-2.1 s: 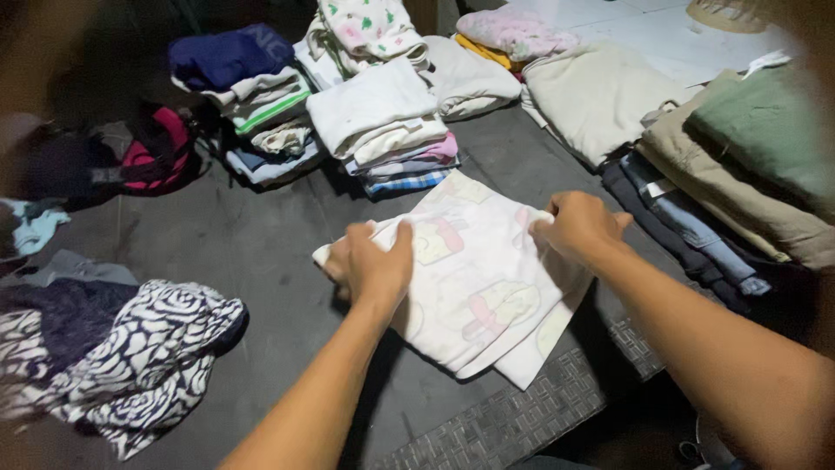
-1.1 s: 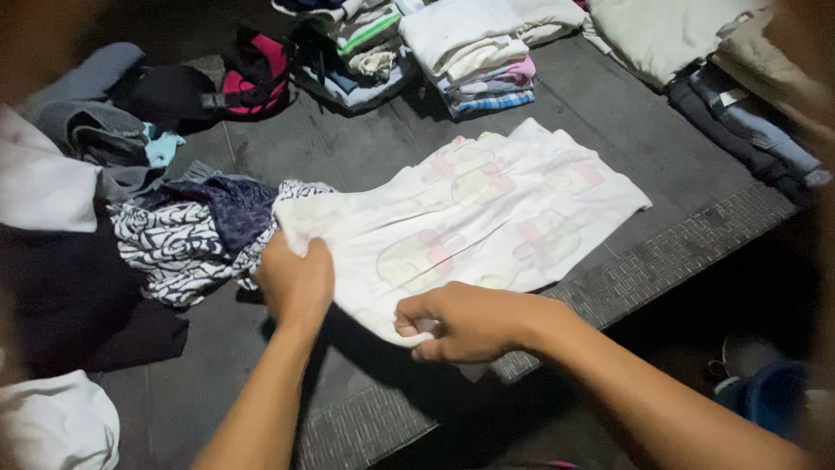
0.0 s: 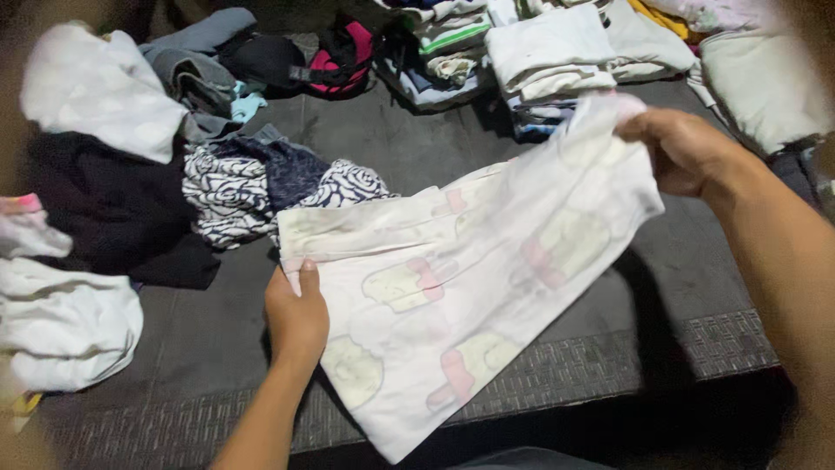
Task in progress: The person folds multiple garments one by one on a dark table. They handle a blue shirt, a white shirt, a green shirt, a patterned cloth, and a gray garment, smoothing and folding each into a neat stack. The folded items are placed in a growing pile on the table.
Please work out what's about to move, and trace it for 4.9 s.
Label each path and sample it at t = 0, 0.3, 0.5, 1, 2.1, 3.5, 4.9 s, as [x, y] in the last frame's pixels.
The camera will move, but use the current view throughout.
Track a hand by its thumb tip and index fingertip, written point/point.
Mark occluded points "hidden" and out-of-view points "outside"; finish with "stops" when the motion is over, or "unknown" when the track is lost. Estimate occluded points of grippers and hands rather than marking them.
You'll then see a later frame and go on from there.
white cloth with popsicle print: [457, 281] [421, 292] [395, 280] [399, 285] [550, 254] outside hidden
navy and white rose-patterned cloth: [267, 189] [267, 189] [267, 189] [267, 189] [267, 189] hidden [300, 189]
left hand: [307, 263]/[307, 259] [316, 275]/[315, 286] [314, 283]/[316, 290] [319, 229]/[329, 251] [505, 227]/[505, 229] outside [398, 200]/[308, 196]
right hand: [622, 133]/[607, 137] [560, 194]/[609, 152] [406, 310]/[437, 268] [388, 324]/[373, 298] [572, 240]/[570, 258] outside [624, 160]/[616, 141]

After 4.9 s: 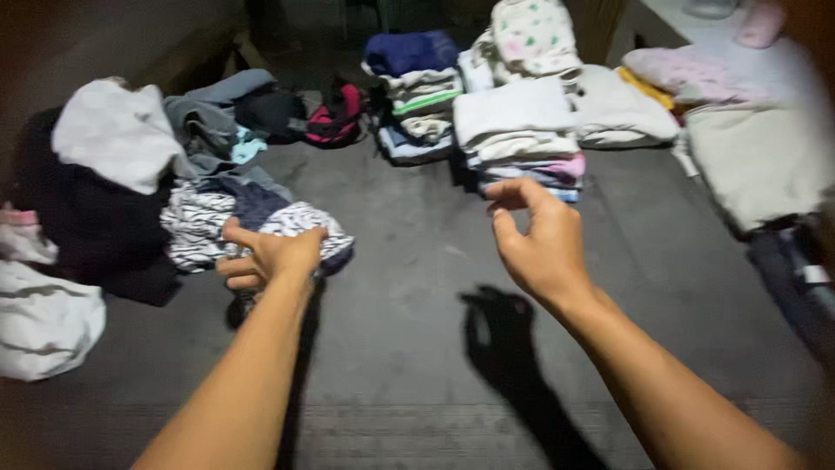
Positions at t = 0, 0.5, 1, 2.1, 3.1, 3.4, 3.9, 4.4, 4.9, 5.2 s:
navy and white rose-patterned cloth: [248, 222] [265, 226] [318, 254] [437, 271] [472, 208] [466, 248] [463, 243] [523, 248] [474, 240] [506, 261]
left hand: [322, 235]/[233, 228] [358, 244]/[333, 211] [298, 265]/[300, 199] [522, 421]/[554, 348] [372, 123]/[383, 136] [456, 142]/[461, 162] [449, 237]/[461, 185] [417, 295]/[446, 279] [360, 133]/[347, 82] [393, 239]/[334, 210]
right hand: [501, 206]/[494, 187] [397, 219]/[394, 225] [380, 258]/[426, 197] [713, 217]/[720, 196] [678, 115]/[665, 137] [571, 137]/[573, 166] [526, 197]/[528, 161] [718, 61]/[702, 51] [779, 168]/[764, 168] [728, 282]/[749, 309]

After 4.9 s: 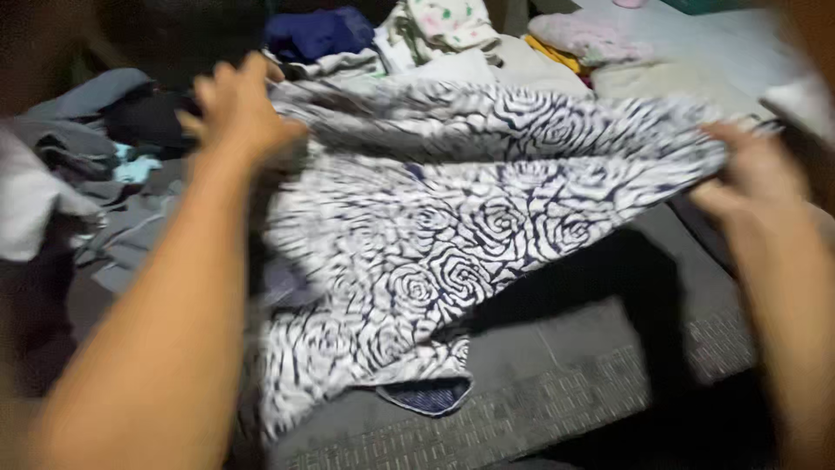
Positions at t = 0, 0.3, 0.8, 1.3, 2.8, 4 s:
navy and white rose-patterned cloth: [437, 235] [463, 248] [458, 249] [460, 232] [480, 175] [459, 283]
left hand: [297, 140]/[271, 84] [353, 249]/[278, 229] [336, 302]/[305, 306] [286, 234]/[293, 226] [274, 246]/[292, 247] [239, 173]/[255, 163]
right hand: [691, 129]/[676, 130] [654, 231]/[671, 251] [633, 224]/[663, 239] [631, 184]/[629, 190] [680, 72]/[673, 81] [668, 236]/[662, 243]

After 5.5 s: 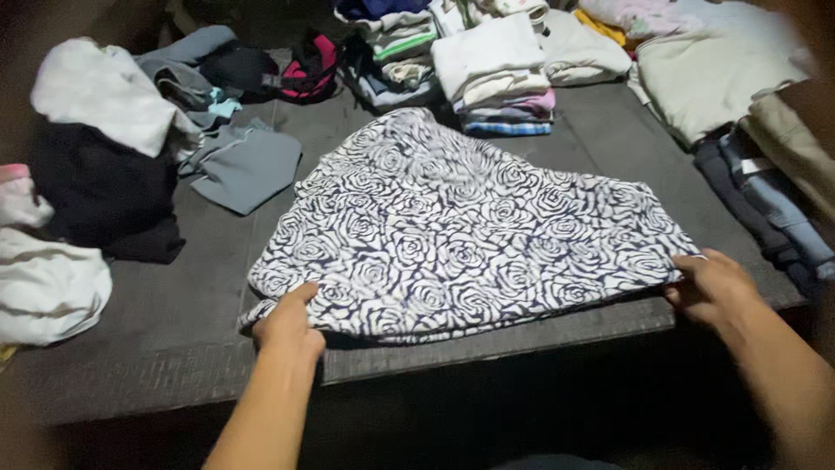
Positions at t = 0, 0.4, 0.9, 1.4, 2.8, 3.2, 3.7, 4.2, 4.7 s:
navy and white rose-patterned cloth: [450, 242] [448, 241] [449, 222] [454, 212] [450, 222] [457, 219] [450, 229] [440, 232] [458, 266]
left hand: [316, 284]/[301, 286] [302, 319]/[250, 318] [264, 208]/[199, 198] [411, 228]/[379, 202] [583, 310]/[540, 238] [635, 297]/[565, 230] [480, 245]/[484, 263] [521, 273]/[517, 286] [471, 328]/[417, 295]
right hand: [673, 252]/[685, 247] [688, 266]/[712, 254] [701, 211]/[695, 221] [654, 224]/[705, 225] [640, 291]/[670, 309] [696, 170]/[728, 184] [526, 175]/[536, 176] [552, 248]/[503, 210] [570, 327]/[538, 309]

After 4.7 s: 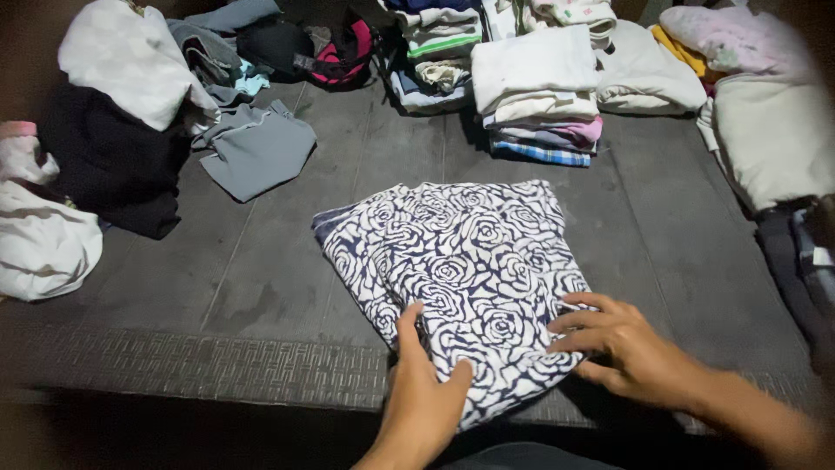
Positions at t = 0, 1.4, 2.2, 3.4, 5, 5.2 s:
navy and white rose-patterned cloth: [463, 287] [465, 286] [456, 192] [508, 261] outside outside
left hand: [462, 366]/[413, 312] [494, 423]/[484, 335] [357, 113]/[333, 75] [430, 234]/[450, 244] [692, 101]/[704, 126] [639, 113]/[656, 130]
right hand: [575, 377]/[544, 348] [601, 392]/[551, 334] [464, 88]/[479, 79] [592, 275]/[558, 274] outside outside

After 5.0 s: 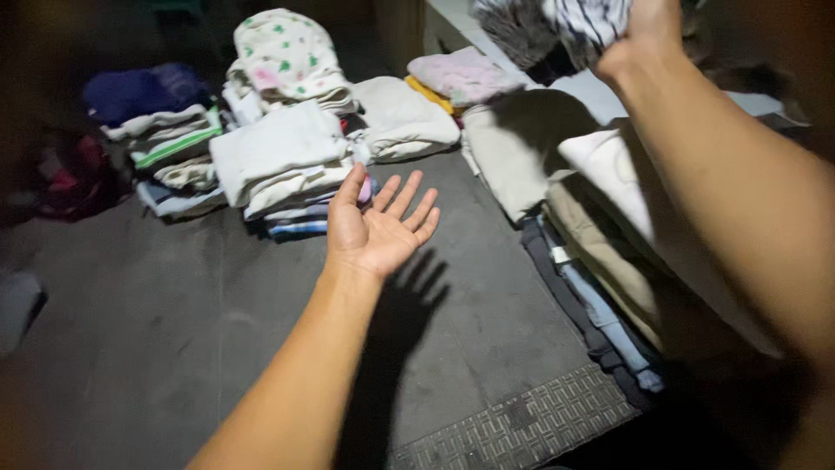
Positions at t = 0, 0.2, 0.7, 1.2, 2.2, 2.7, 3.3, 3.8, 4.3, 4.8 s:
navy and white rose-patterned cloth: [555, 29] [524, 122] stops
gray shorts: [18, 311] [18, 311] [18, 311] [18, 311] [345, 369] [334, 436] [310, 303] [343, 305] [362, 320] [387, 306]
left hand: [360, 166]/[400, 174] [324, 186]/[360, 189] [165, 256]/[206, 250] outside [88, 315]/[105, 315] [260, 428]/[274, 370] [269, 250]/[261, 218] [306, 301]/[313, 250] [307, 330]/[299, 294] [327, 304]/[350, 284]
right hand: outside/[590, 3] [631, 40]/[617, 52] [392, 80]/[388, 73] [13, 277]/[34, 273] [374, 303]/[397, 288] [324, 381]/[313, 356] [314, 261]/[328, 242] [370, 265]/[390, 253] [454, 257]/[454, 251] [464, 251]/[428, 222]

